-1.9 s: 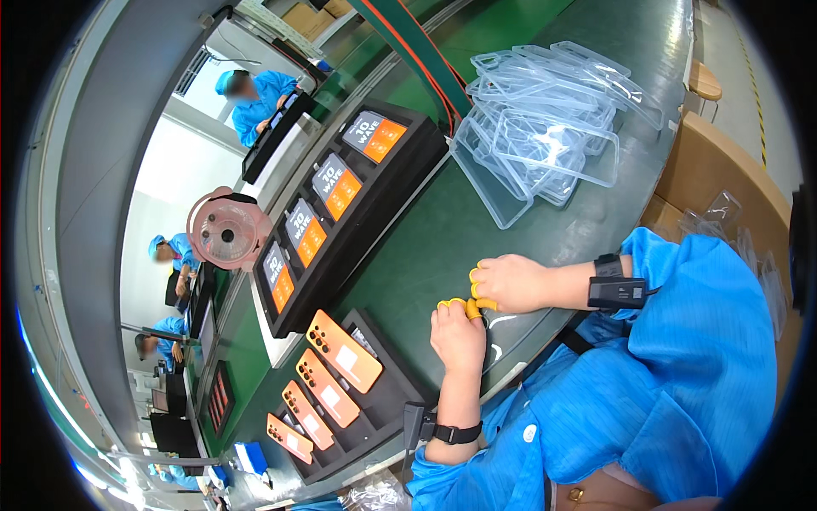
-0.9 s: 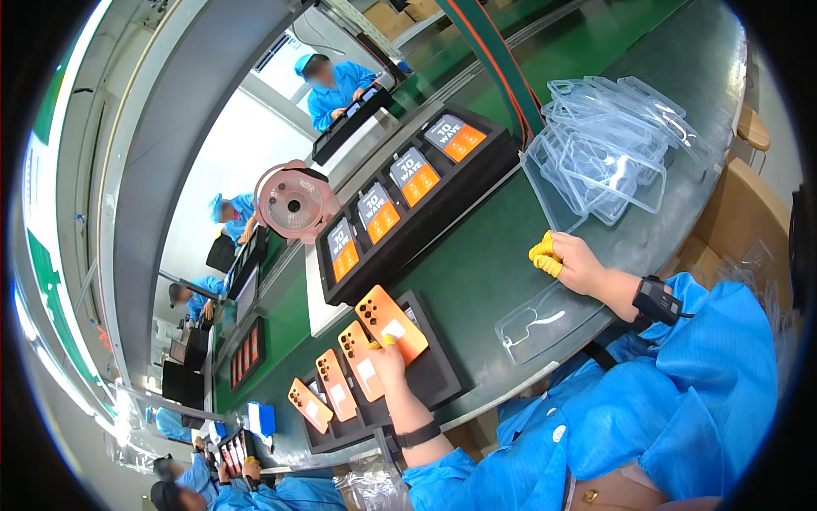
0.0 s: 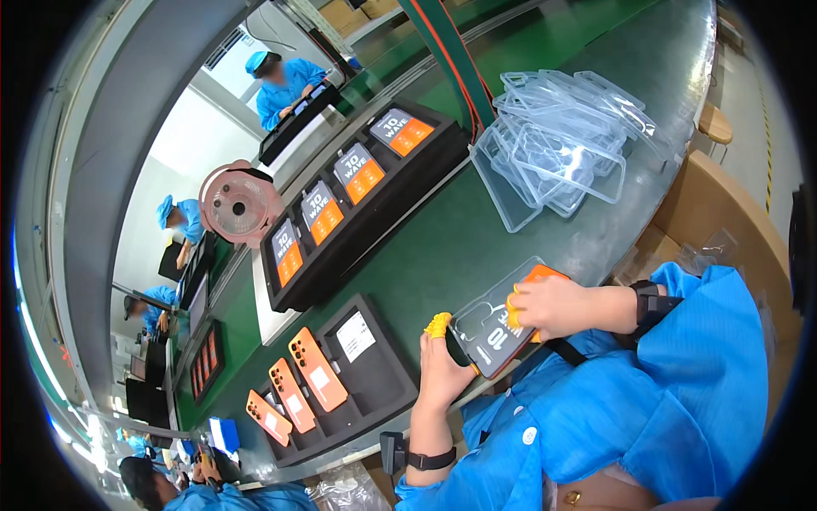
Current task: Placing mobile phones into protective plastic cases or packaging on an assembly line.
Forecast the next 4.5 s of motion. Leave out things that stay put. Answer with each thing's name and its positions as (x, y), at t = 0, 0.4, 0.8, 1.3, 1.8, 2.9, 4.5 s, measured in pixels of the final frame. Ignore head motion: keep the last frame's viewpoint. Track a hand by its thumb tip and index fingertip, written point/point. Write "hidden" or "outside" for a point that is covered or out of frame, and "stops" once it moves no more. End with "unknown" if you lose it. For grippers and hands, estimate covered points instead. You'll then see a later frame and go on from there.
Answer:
orange smartphone: (513, 326) (498, 312) (476, 314) (456, 326) (363, 355) (364, 362) (364, 362)
orange smartphone: (317, 369) (317, 369) (317, 369) (317, 369) (317, 369) (318, 372) (470, 311)
clear plastic phone case: (495, 304) (500, 314) (481, 315) (458, 326) (361, 356) (364, 362) (364, 362)
left hand: (488, 365)/(444, 318) (491, 363)/(428, 327) (468, 353)/(444, 342) (472, 372)/(465, 340) (368, 392)/(384, 383) (308, 380)/(309, 377) (466, 350)/(441, 331)
right hand: (531, 335)/(514, 322) (515, 346)/(472, 279) (490, 343)/(461, 273) (470, 336)/(470, 311) (453, 297)/(452, 269) (517, 320)/(523, 307) (482, 342)/(460, 272)

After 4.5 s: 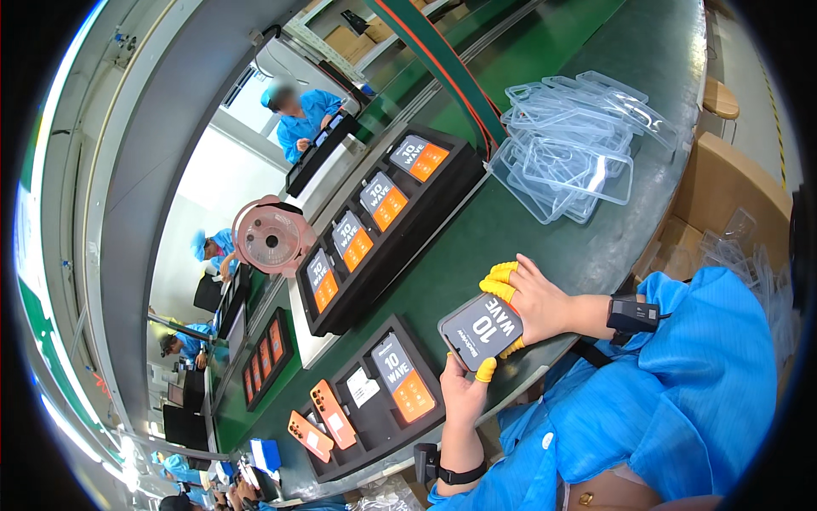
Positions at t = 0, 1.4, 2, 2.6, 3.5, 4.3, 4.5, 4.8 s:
orange smartphone: (495, 322) (334, 390) (354, 407) stops
orange smartphone: (332, 414) (332, 414) (332, 414) (334, 411) (445, 310) (501, 317) (495, 308) (489, 319)
clear plastic phone case: (495, 324) (346, 384) (365, 403) stops
clear plastic phone case: hidden hidden hidden (573, 166) (531, 300) (503, 320) (495, 309) (490, 318)
left hand: (495, 359)/(471, 342) (362, 416)/(370, 405) (377, 437)/(377, 444) (342, 419)/(335, 430) (444, 337)/(439, 329) (506, 374)/(427, 320) (506, 378)/(425, 328) (482, 347)/(461, 340)
right hand: (510, 351)/(484, 286) (506, 340)/(484, 326) (527, 283)/(515, 265) (561, 174)/(556, 157) (452, 302)/(450, 289) (520, 347)/(483, 282) (504, 341)/(483, 267) (505, 357)/(483, 273)

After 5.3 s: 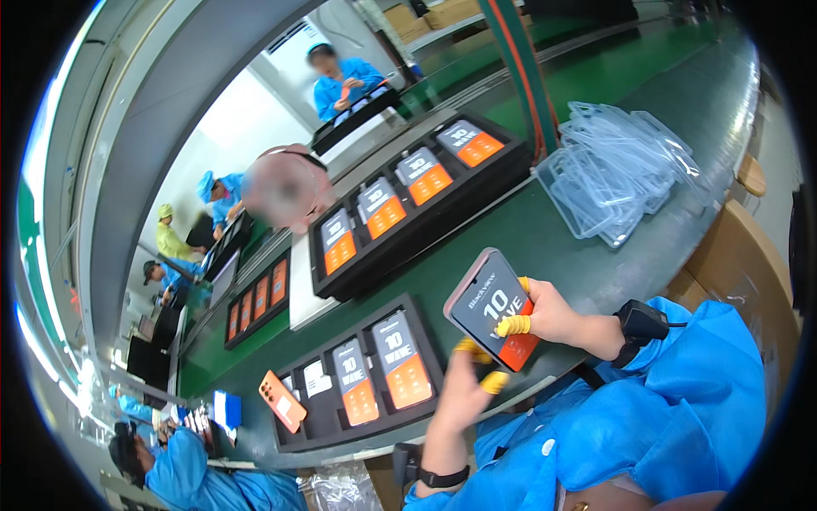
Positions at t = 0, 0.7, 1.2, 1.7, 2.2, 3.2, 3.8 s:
orange smartphone: (493, 310) (299, 394) (319, 398) stops
orange smartphone: (282, 401) (282, 401) (286, 394) (262, 404) (361, 360) (518, 355) (504, 351)
clear plastic phone case: (493, 310) (300, 394) (319, 398) stops
clear plastic phone case: hidden hidden hidden (592, 189) (516, 300) (531, 320) (508, 351)
left hand: (502, 372)/(481, 341) (302, 418)/(307, 412) (281, 409)/(276, 415) (258, 409)/(260, 403) (352, 378)/(348, 355) (505, 386)/(477, 336) (497, 391)/(455, 352)
right hand: (494, 336)/(494, 304) (486, 300)/(488, 292) (494, 305)/(497, 288) (586, 208)/(597, 187) (567, 320)/(562, 306) (548, 349)/(541, 336) (531, 367)/(492, 318)

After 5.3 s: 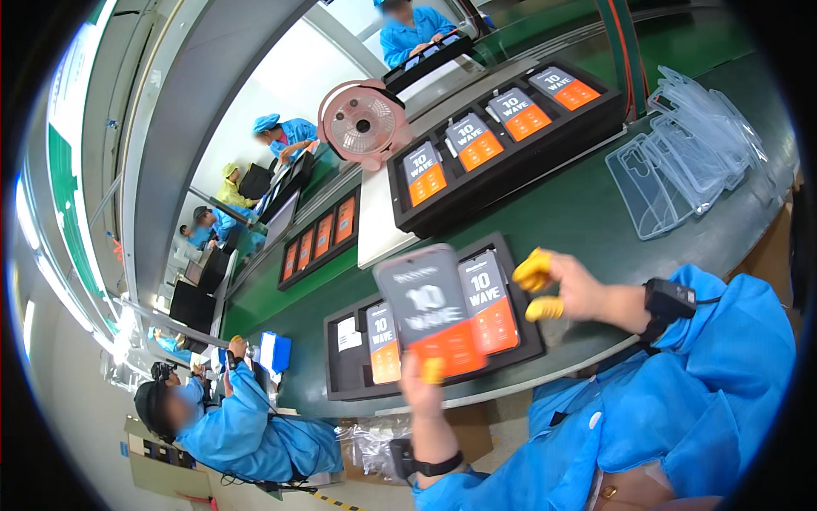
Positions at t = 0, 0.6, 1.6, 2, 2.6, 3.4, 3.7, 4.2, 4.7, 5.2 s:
orange smartphone: (489, 301) (489, 301) (489, 301) (489, 301) (489, 301) (489, 301) (489, 301) (520, 232) (573, 80) (571, 76)
orange smartphone: (441, 328) (441, 328) (441, 328) (441, 328) (441, 328) (441, 328) (441, 328) (446, 287) (531, 103) (529, 98)
orange smartphone: (383, 342) (383, 342) (383, 342) (383, 342) (383, 342) (383, 342) (383, 342) (379, 327) (480, 131) (478, 128)
orange smartphone: (430, 314) (351, 348) (352, 359) (334, 346) (390, 320) (348, 368) (354, 378) (320, 360) (427, 161) (426, 160)
black foam tray: (428, 326) (428, 326) (428, 326) (428, 326) (428, 326) (428, 326) (438, 332) (443, 286) (505, 120) (502, 119)
clear plastic phone case: (489, 301) (489, 301) (489, 301) (489, 301) (489, 301) (489, 301) (489, 301) (518, 233) (571, 85) (594, 77)
clear plastic phone case: (441, 328) (441, 328) (441, 328) (441, 328) (441, 328) (441, 328) (441, 328) (444, 287) (528, 108) (552, 101)
clear plastic phone case: (383, 342) (383, 342) (383, 342) (383, 342) (383, 342) (383, 342) (383, 342) (376, 329) (476, 138) (501, 134)
clear plastic phone case: (430, 314) (351, 348) (352, 359) (334, 346) (390, 320) (348, 368) (354, 378) (318, 361) (421, 172) (442, 172)
left hand: (435, 354)/(431, 340) (309, 364)/(299, 372) (364, 357)/(336, 361) (360, 353)/(310, 345) (418, 327)/(356, 318) (354, 364)/(333, 374) (328, 377)/(316, 394) (291, 388)/(309, 378) (391, 203)/(395, 205) (371, 219)/(378, 210)
right hand: (530, 308)/(527, 281) (554, 287)/(557, 269) (539, 338)/(544, 292) (522, 314)/(520, 287) (428, 319)/(453, 295) (570, 306)/(575, 282) (542, 317)/(550, 279) (585, 248)/(581, 210) (614, 81)/(616, 77) (639, 72)/(642, 64)

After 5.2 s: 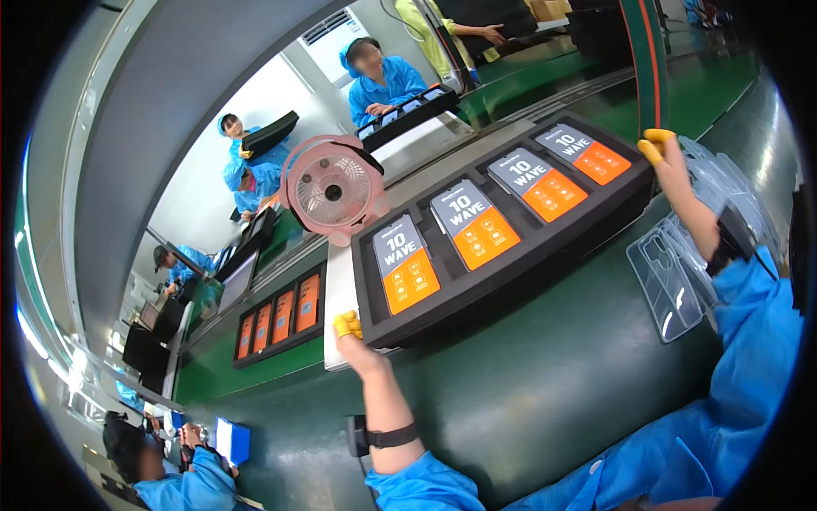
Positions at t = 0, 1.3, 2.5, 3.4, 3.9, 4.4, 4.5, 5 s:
orange smartphone: (308, 303) (287, 321) (373, 432) (485, 393) (486, 398) (476, 398) (475, 400) (628, 349)
orange smartphone: (282, 317) (267, 340) (347, 434) (455, 410) (449, 441) stops
orange smartphone: (262, 328) (251, 349) (319, 431) (367, 452) (396, 463) stops
orange smartphone: (245, 337) (237, 357) (296, 425) (330, 459) (350, 477) stops
black foam tray: (278, 318) (269, 338) (366, 439) (535, 405) (491, 445) stops
clear plastic phone case: (666, 281) (666, 281) (666, 281) (635, 356) (631, 360) (637, 357) (638, 372) (685, 355)
left hand: (324, 331)/(332, 319) (294, 355)/(285, 338) (407, 491)/(386, 486) (508, 418)/(488, 429) (518, 434)/(484, 441) (487, 429)/(464, 425) (482, 427)/(469, 421) (607, 410)/(587, 383)
right hand: (636, 146)/(638, 135) (576, 382)/(578, 369) (589, 345)/(593, 322) (637, 371)/(633, 364) (635, 388)/(638, 373) (641, 385)/(644, 372) (642, 395)/(648, 382) (654, 349)/(635, 345)

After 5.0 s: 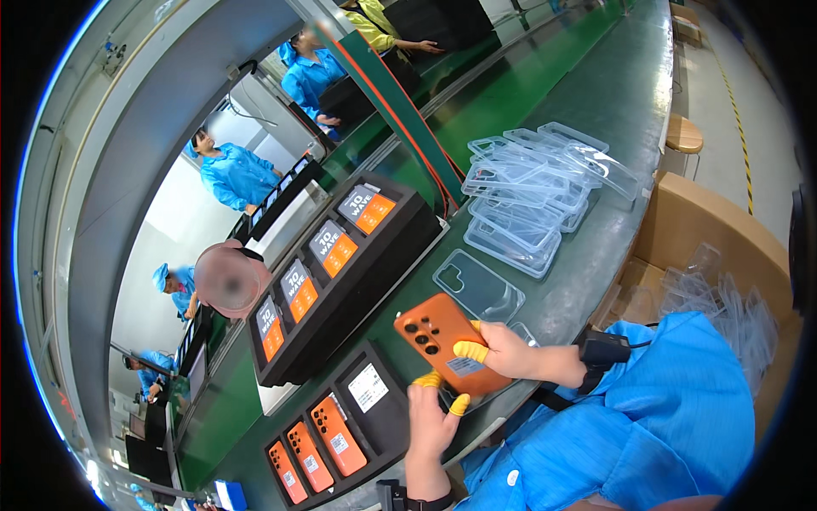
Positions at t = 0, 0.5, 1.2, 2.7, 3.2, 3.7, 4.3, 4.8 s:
orange smartphone: (452, 347) (490, 371) (470, 381) (463, 379) (428, 379) (435, 320) (391, 382) (368, 394)
clear plastic phone case: (516, 342) (490, 373) (467, 390) (463, 380) (427, 380) (435, 321) (392, 382) (368, 394)
left hand: (464, 398)/(439, 378) (475, 412)/(439, 379) (482, 433)/(425, 395) (438, 400)/(426, 397) (475, 407)/(473, 400) (392, 397)/(374, 383) (389, 409)/(395, 395) (363, 409)/(361, 414)
right hand: (462, 346)/(456, 344) (511, 394)/(479, 344) (483, 402)/(465, 337) (475, 387)/(485, 352) (449, 388)/(446, 372) (452, 333)/(450, 324) (419, 396)/(416, 377) (479, 318)/(484, 289)

